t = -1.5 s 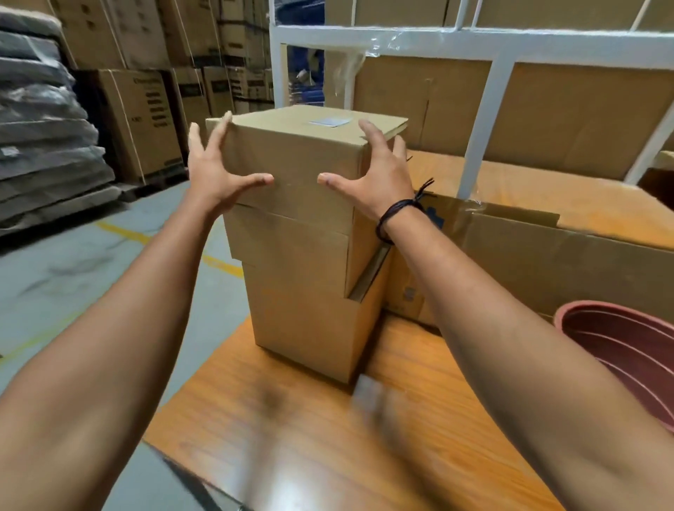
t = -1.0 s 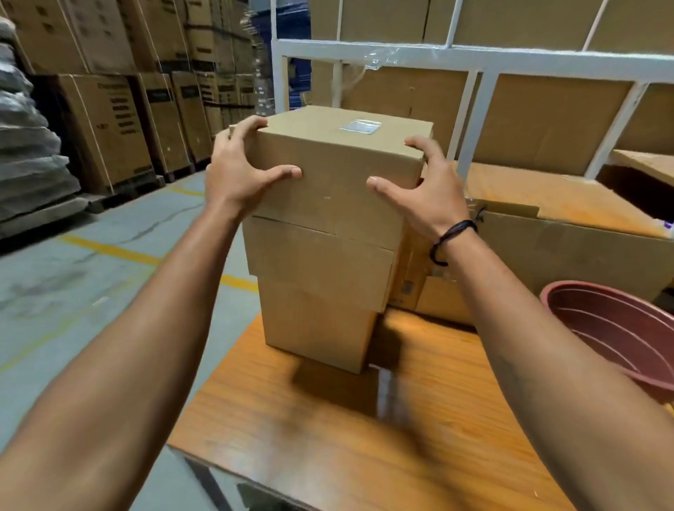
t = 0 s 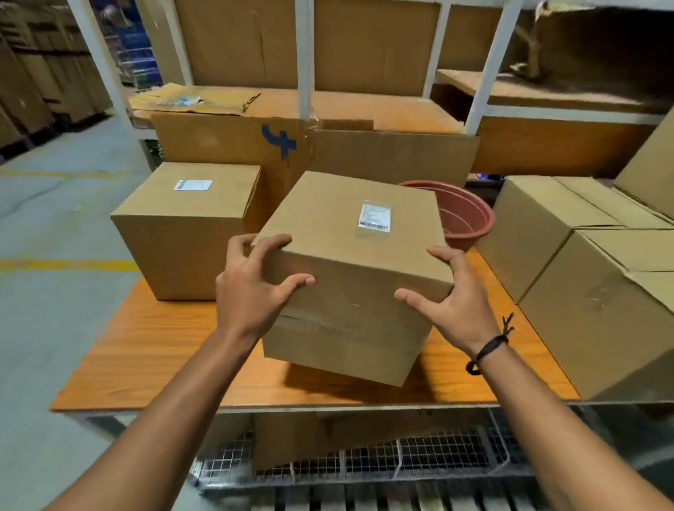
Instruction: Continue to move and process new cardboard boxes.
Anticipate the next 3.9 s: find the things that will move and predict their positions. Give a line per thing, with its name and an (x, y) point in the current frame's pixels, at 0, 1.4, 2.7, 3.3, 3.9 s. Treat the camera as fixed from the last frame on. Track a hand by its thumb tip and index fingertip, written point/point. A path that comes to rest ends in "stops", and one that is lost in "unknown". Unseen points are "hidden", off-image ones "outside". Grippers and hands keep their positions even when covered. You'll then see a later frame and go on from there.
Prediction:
brown cardboard box: (353, 274) (321, 293) (342, 294) stops
white barcode label with clear tape: (375, 217) (336, 260) (322, 258) (326, 267) (329, 248)
left hand: (312, 272)/(288, 235) (321, 288)/(285, 263) (324, 281)/(292, 242) stops
right hand: (401, 294)/(427, 248) (367, 245)/(367, 230) (298, 269)/(306, 256) (318, 251)/(318, 255) (336, 240)/(335, 252)

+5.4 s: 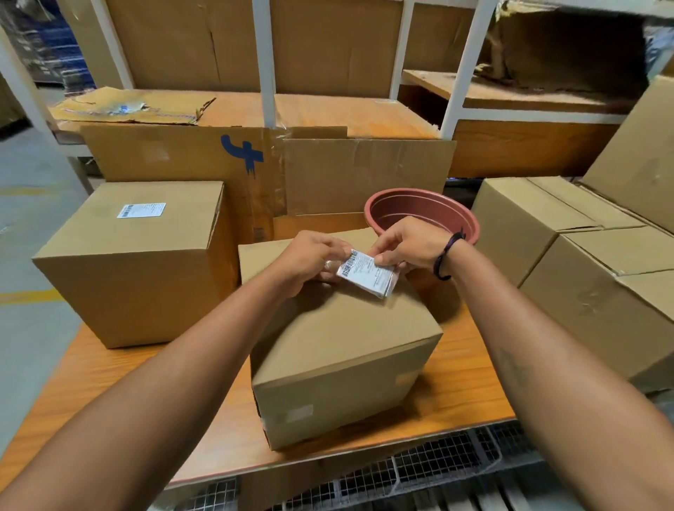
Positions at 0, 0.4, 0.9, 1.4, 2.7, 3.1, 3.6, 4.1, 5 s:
brown cardboard box: (337, 337) (333, 330) (333, 324) (334, 324) (339, 356) (334, 312) (341, 309) (364, 306) (363, 334)
white barcode label with clear tape: (368, 274) (419, 210) (400, 240) hidden hidden hidden hidden hidden hidden
left hand: (348, 251)/(352, 256) (387, 256)/(381, 230) (383, 258)/(375, 234) (371, 256)/(365, 227) (275, 327)/(221, 255) (284, 314)/(246, 271) (310, 289)/(296, 224) (361, 258)/(336, 212) (316, 320)/(308, 285)
right hand: (376, 260)/(369, 260) (432, 219)/(430, 213) (415, 245)/(412, 247) (382, 228)/(376, 219) (390, 264)/(389, 257) (390, 257)/(412, 216) (405, 287)/(405, 268) (370, 304)/(365, 248) (367, 269)/(352, 253)

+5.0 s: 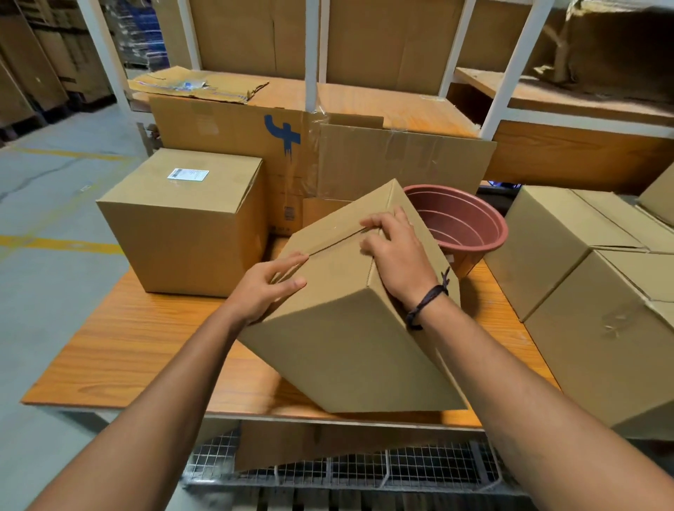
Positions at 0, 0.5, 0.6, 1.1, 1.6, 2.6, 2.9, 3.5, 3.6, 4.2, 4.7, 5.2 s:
brown cardboard box: (353, 306) (338, 316) (341, 316) (358, 333) (494, 390) (666, 173) outside (666, 175) (670, 176) (654, 173) (654, 168) (538, 169)
left hand: (310, 282)/(313, 256) (330, 301)/(324, 261) (328, 308)/(325, 270) (323, 310)/(317, 267) (540, 396)/(504, 308) outside outside outside outside outside outside (597, 148)/(570, 107)
right hand: (363, 243)/(353, 229) (404, 295)/(398, 257) (411, 299)/(403, 265) (416, 327)/(425, 286) (670, 417)/(644, 343) outside outside outside outside outside outside (650, 104)/(616, 96)

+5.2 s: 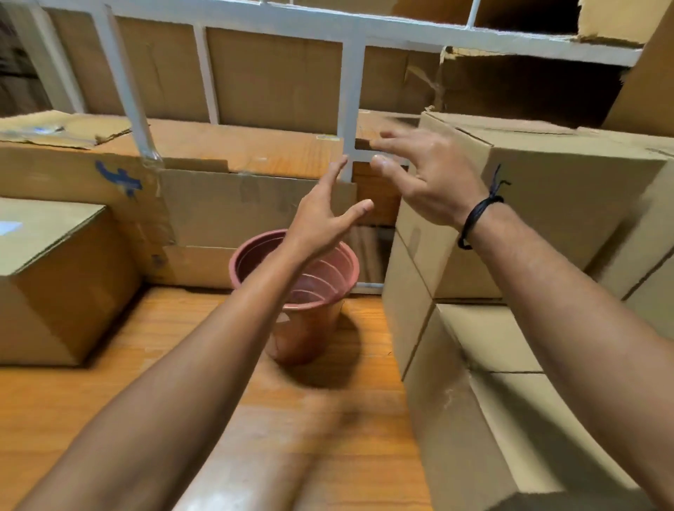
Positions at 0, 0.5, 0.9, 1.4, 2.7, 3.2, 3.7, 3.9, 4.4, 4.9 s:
brown cardboard box: (58, 279) (58, 279) (58, 279) (23, 298) (104, 351) (115, 351) stops
left hand: (370, 199)/(344, 154) outside outside outside (31, 305)/(41, 275) (34, 288)/(42, 263) (32, 287)/(42, 263) (33, 288)/(40, 264) (31, 289)/(40, 266) (14, 285)/(36, 264)
right hand: (377, 154)/(373, 143) (41, 257)/(64, 235) outside/(21, 258) (2, 309)/(46, 260) (72, 306)/(93, 299) (86, 270)/(89, 273) (70, 302)/(77, 286) (57, 316)/(73, 292) (45, 310)/(68, 294) (77, 282)/(77, 282)

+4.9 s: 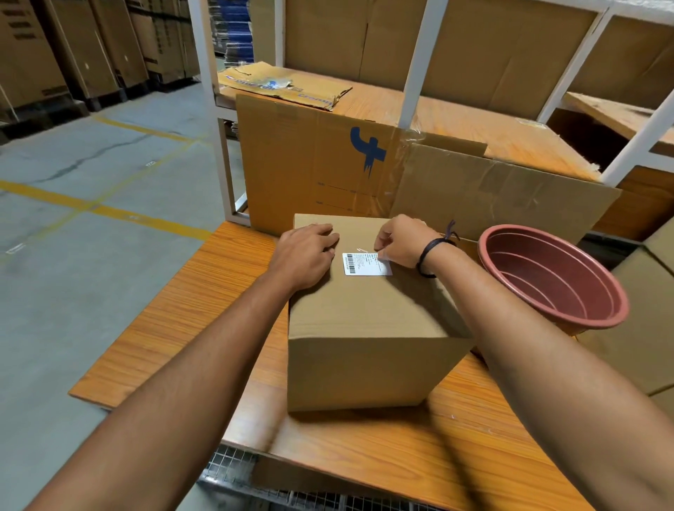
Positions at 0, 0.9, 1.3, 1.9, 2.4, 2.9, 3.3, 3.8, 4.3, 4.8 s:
right hand: (382, 252)/(377, 251) (389, 238)/(365, 239) (389, 239)/(368, 234) (372, 235)/(343, 229) (376, 236)/(346, 234) (372, 236)/(347, 235) (372, 236)/(348, 234) (344, 235)/(341, 234) (356, 226)/(344, 227) (356, 232)/(343, 234)

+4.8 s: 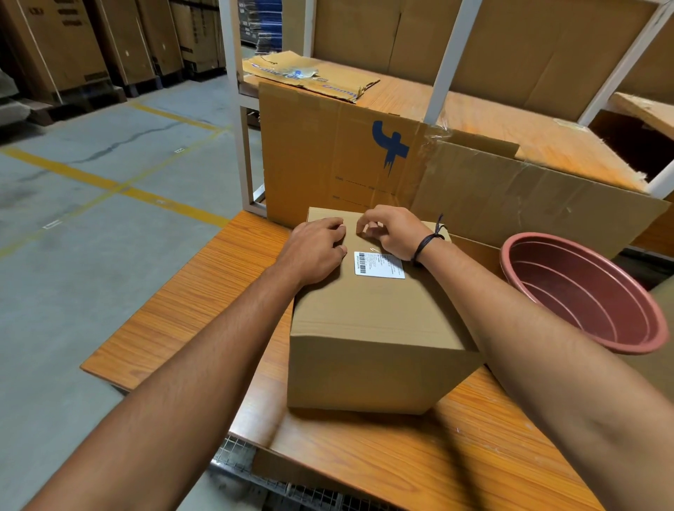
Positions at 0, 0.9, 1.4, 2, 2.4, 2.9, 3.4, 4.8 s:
right hand: (370, 230)/(357, 231) (372, 234)/(360, 235) (356, 231)/(355, 232) (367, 225)/(360, 222) (355, 231)/(355, 232) (366, 226)/(359, 222) (366, 229)/(363, 233) (359, 232)/(357, 230)

